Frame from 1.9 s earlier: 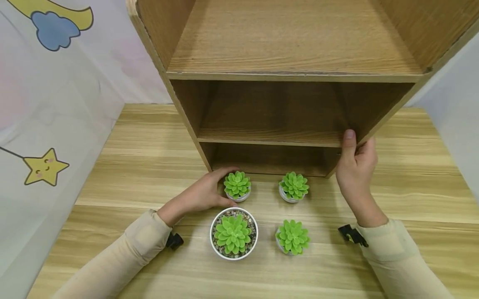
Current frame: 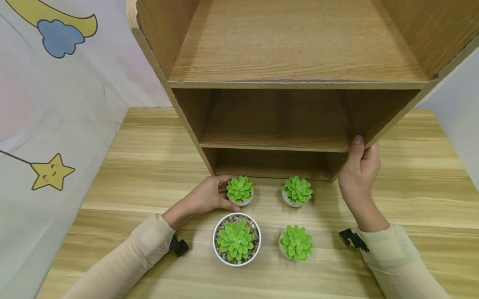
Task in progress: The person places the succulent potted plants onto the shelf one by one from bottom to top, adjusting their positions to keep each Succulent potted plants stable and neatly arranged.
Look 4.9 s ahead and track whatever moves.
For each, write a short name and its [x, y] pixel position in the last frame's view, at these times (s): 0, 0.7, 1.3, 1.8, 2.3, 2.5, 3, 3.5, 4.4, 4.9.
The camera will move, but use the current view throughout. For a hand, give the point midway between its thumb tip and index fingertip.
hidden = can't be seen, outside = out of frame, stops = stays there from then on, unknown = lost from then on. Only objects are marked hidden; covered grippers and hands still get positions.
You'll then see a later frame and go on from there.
small green succulent in white pot: [240, 190] [241, 190] [241, 189] [241, 187] [238, 185] [239, 184] [238, 182] [237, 183] [238, 178] [238, 176]
left hand: [237, 192] [237, 192] [238, 191] [237, 190] [235, 188] [234, 188] [233, 185] [233, 186] [234, 182] [234, 180]

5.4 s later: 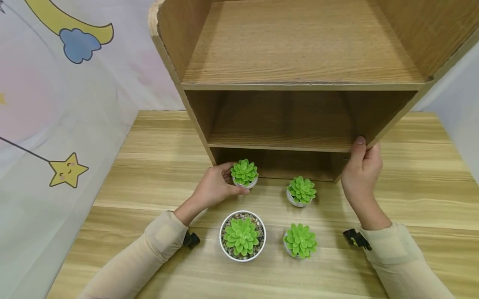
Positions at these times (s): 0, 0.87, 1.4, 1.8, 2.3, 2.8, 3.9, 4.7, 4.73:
small green succulent in white pot: [245, 174] [242, 167] [240, 165] [240, 163] stops
left hand: [240, 177] [238, 173] [239, 172] [239, 171] [241, 168] [240, 167] stops

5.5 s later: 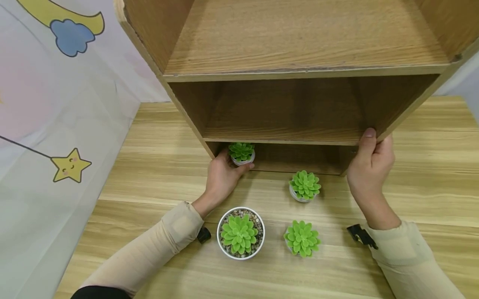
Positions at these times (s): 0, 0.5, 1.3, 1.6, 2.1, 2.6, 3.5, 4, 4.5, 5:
left hand: [242, 157] [240, 155] [239, 154] [240, 155] [239, 155] [236, 156] [234, 162] [233, 163] [233, 166] [235, 169]

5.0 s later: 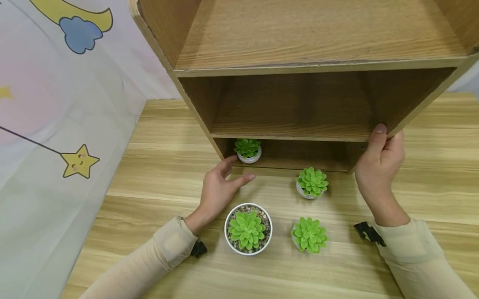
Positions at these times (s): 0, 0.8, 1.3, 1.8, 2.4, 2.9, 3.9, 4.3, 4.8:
left hand: [241, 166] [243, 170] [248, 175] [253, 180] [258, 184] [261, 184] [271, 183] [275, 182] [281, 182]

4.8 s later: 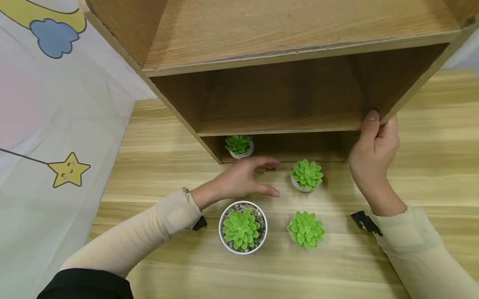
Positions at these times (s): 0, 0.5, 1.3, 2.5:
left hand: [275, 177] [284, 174] [292, 174] [295, 174]

